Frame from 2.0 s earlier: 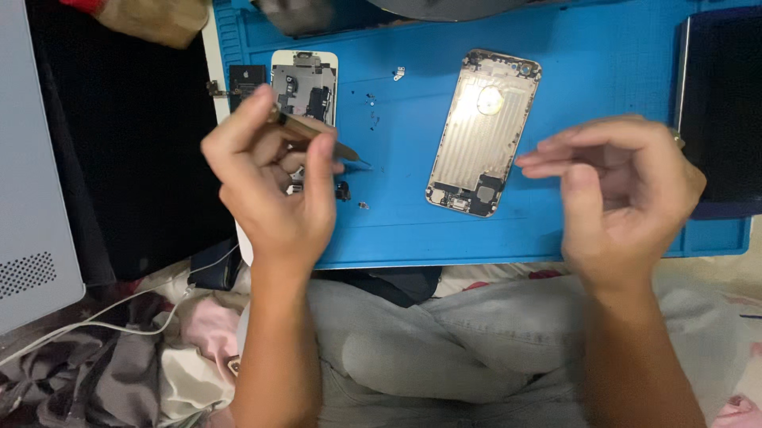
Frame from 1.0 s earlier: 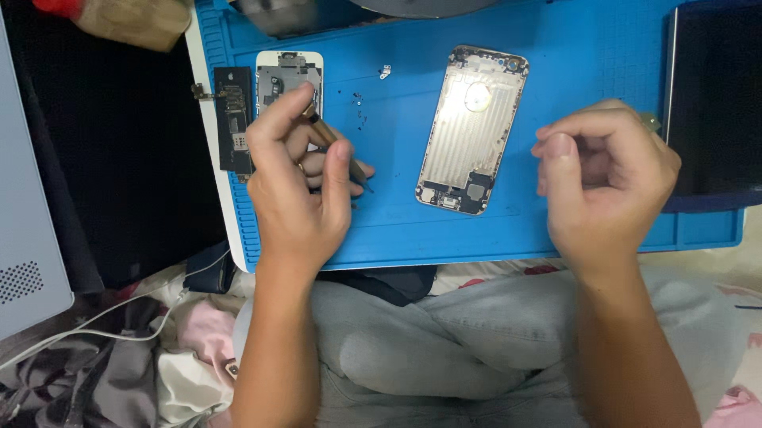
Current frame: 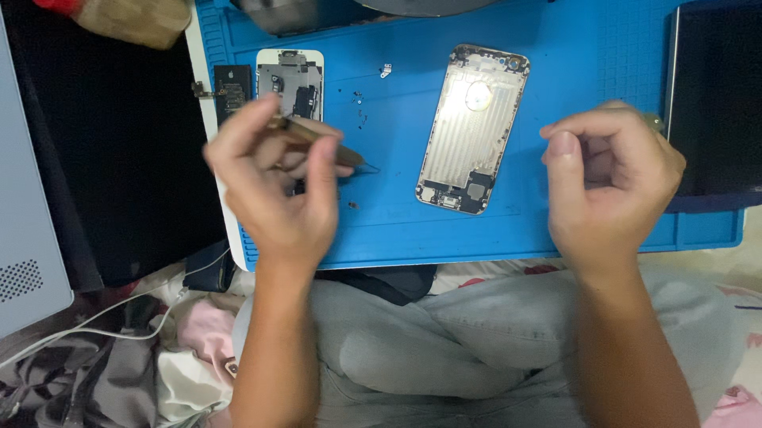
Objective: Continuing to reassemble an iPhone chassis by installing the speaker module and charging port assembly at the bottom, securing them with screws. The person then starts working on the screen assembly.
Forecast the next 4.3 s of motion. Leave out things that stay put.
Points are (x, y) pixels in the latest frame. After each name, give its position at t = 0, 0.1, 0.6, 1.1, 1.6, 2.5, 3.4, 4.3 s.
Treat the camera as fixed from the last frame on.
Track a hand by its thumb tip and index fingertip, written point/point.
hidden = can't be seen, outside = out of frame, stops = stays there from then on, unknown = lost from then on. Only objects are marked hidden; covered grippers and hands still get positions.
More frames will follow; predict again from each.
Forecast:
gold precision screwdriver: (319, 141) (289, 136) (296, 131) (312, 131) (362, 179) (380, 180) (416, 197) (465, 216)
left hand: (325, 138)/(269, 110) (290, 129)/(229, 100) (300, 125)/(241, 93) (320, 127)/(265, 92) (372, 174)/(307, 162) (392, 175)/(331, 161) (426, 203)/(377, 173) (468, 229)/(447, 212)
right hand: (567, 128)/(550, 138) (568, 126)/(552, 136) (571, 123)/(564, 138) (546, 132)/(542, 149) (441, 198)/(449, 181) (438, 194)/(455, 195) (462, 225)/(473, 168) (472, 216)/(474, 176)

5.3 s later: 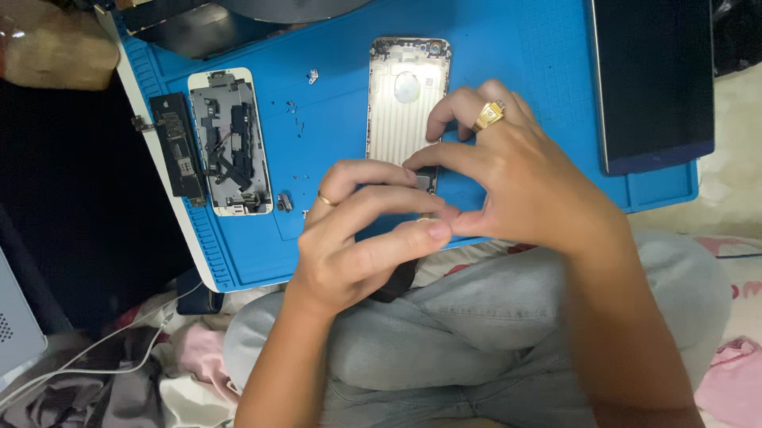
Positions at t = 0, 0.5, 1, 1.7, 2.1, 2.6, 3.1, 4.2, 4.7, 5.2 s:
silver iPhone rear chassis: (406, 121) (407, 120) (407, 121) (407, 122) (408, 122) (408, 121) (408, 121) (411, 119) (431, 129) (415, 139)
left hand: (427, 229)/(442, 224) (422, 226)/(430, 213) (425, 220)/(423, 212) (400, 216)/(424, 215) (427, 225)/(428, 212) (429, 218)/(441, 217) (397, 228)/(406, 218) (249, 206)/(171, 194) (255, 214)/(235, 188) (204, 169)/(196, 151)
right hand: (414, 209)/(415, 170) (436, 196)/(422, 168) (454, 174)/(419, 166) (461, 170)/(418, 166) (459, 167)/(417, 165) (468, 165)/(412, 165) (460, 168)/(411, 165) (408, 209)/(410, 164) (399, 202)/(432, 110) (398, 203)/(404, 131)

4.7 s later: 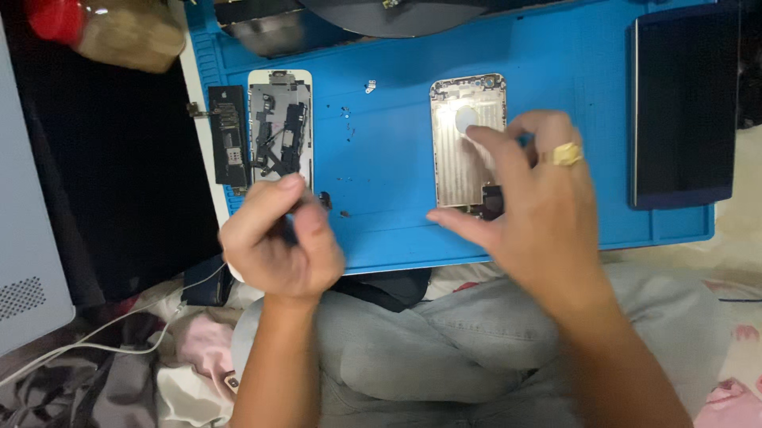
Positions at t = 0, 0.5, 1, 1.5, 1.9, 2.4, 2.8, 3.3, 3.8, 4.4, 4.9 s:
gold precision screwdriver: (298, 200) hidden hidden hidden hidden hidden hidden hidden (266, 152) (338, 189) (406, 210)
silver iPhone rear chassis: (472, 150) (455, 157) (471, 160) (477, 157) (468, 178) (463, 191) stops
narrow iPhone logic board: (231, 141) (231, 141) (231, 141) (231, 141) (231, 141) (231, 141) (222, 140) (229, 141) (326, 161) (440, 207) (450, 233)
left hand: (310, 208)/(295, 182) (258, 161)/(255, 144) (215, 146)/(219, 124) (174, 141)/(201, 115) (186, 142)/(200, 126) (166, 148)/(181, 127) (223, 144)/(211, 148) (240, 148)/(218, 147) (332, 187)/(313, 174) (412, 223)/(378, 211) (444, 234)/(452, 213)
right hand: (432, 214)/(477, 132) (431, 215)/(449, 148) (496, 212)/(480, 140) (510, 211)/(482, 138) (515, 221)/(465, 166) (497, 230)/(456, 184) (489, 229)/(454, 183) (474, 209)/(469, 152) (409, 245)/(402, 202) (437, 226)/(422, 223) (472, 237)/(457, 233)

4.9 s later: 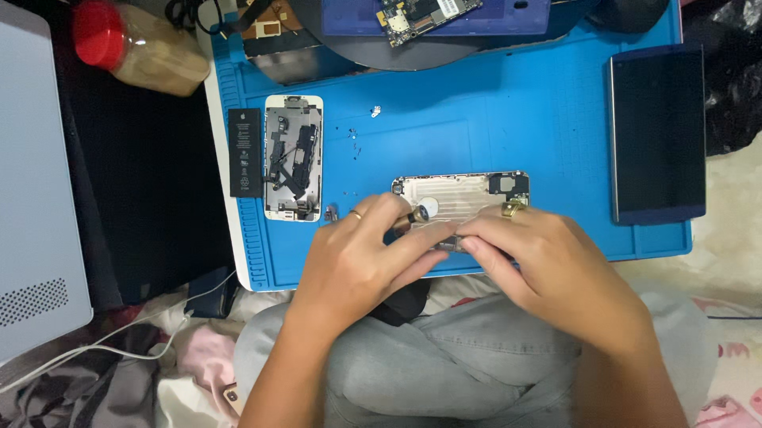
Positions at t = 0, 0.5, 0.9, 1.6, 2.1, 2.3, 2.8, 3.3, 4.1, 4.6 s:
gold precision screwdriver: (410, 220) (360, 177) (379, 171) (397, 173) (402, 173) (402, 173) (404, 174) (393, 169) (244, 177) (260, 165)
narrow iPhone logic board: (450, 243) (421, 188) (436, 188) (452, 188) (456, 186) (458, 187) (458, 186) (454, 186) (431, 186) (431, 186)
left hand: (445, 243)/(452, 223) (404, 201)/(396, 183) (417, 201)/(416, 179) (433, 200)/(431, 180) (436, 197)/(440, 178) (439, 197)/(443, 180) (435, 195)/(440, 190) (402, 183)/(431, 174) (203, 154)/(184, 127) (243, 152)/(204, 116)
right hand: (470, 246)/(457, 243) (507, 227)/(502, 185) (493, 238)/(489, 201) (492, 246)/(484, 206) (494, 251)/(486, 206) (494, 252)/(487, 206) (494, 247)/(488, 205) (479, 244)/(480, 196) (419, 239)/(412, 208) (423, 240)/(420, 198)

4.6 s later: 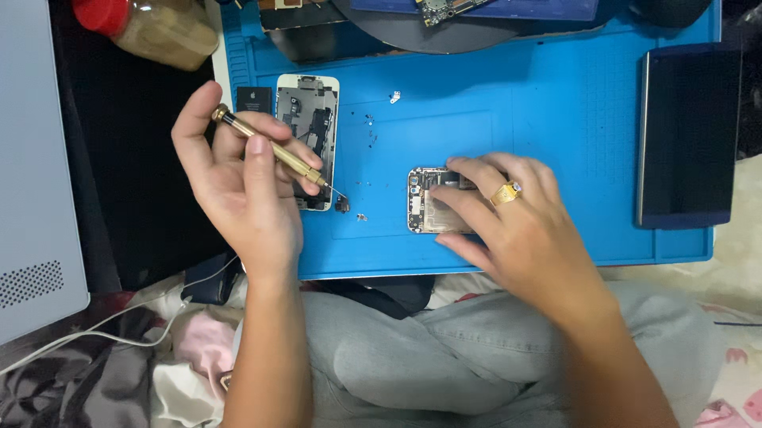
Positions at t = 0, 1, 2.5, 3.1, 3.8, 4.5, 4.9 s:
gold precision screwdriver: (275, 150) (237, 173) (246, 126) (226, 123) (400, 152) (326, 156) (370, 181)
narrow iPhone logic board: (450, 180) (460, 180) (536, 111) (543, 113) stops
black flex cable: (300, 160) (300, 160) (290, 155) (292, 176) (430, 200) stops
left hand: (258, 135)/(217, 93) (206, 143)/(206, 125) (294, 150)/(286, 145) (289, 145)/(284, 143) (435, 175)/(429, 174) (330, 170)/(331, 135) (383, 179)/(375, 161)
right hand: (439, 235)/(439, 192) (478, 179)/(484, 178) (559, 123)/(567, 129) (509, 154)/(513, 153) (465, 171)/(464, 161) (453, 164)/(461, 165) (449, 168)/(462, 166)

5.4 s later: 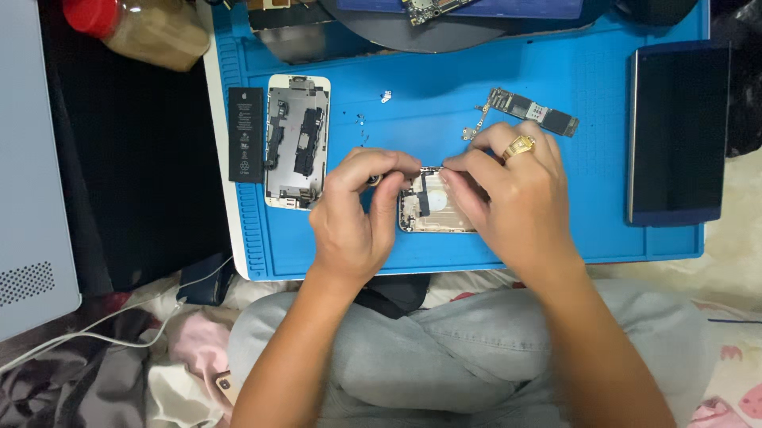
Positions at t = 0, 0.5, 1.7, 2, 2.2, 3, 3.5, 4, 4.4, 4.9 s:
gold precision screwdriver: (375, 181) (377, 182) (357, 188) (362, 194) (365, 198) (374, 209) (371, 205) (385, 218) (383, 233) (392, 225)
left hand: (393, 176)/(389, 166) (396, 178)/(391, 165) (375, 184)/(369, 166) (390, 188)/(389, 180) (381, 188)/(384, 182) (366, 230)/(406, 194) (375, 228)/(405, 189) (377, 252)/(406, 195) (372, 270)/(403, 205) (380, 261)/(408, 197)

